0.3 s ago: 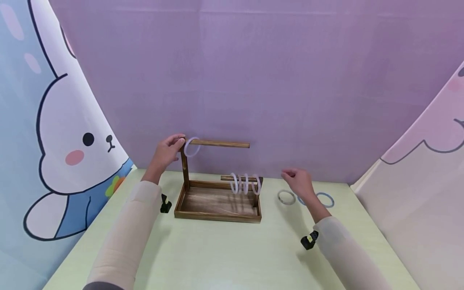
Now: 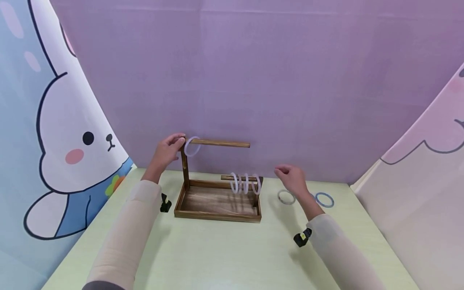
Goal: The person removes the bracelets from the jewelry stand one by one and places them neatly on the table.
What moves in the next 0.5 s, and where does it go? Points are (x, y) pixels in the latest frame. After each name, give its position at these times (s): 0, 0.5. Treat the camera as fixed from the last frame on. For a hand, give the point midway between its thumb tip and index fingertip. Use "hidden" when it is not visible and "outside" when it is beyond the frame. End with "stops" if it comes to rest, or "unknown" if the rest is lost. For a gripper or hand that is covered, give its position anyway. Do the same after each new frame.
right hand: (274, 170) (260, 166)

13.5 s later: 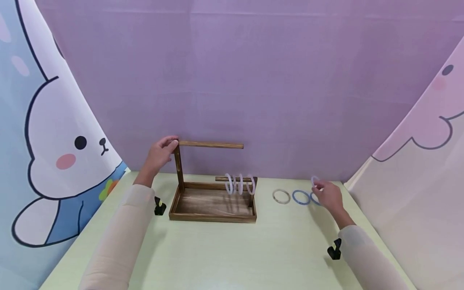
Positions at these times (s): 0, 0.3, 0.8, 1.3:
pale lavender bracelet: hidden (323, 187) (334, 193) (338, 198)

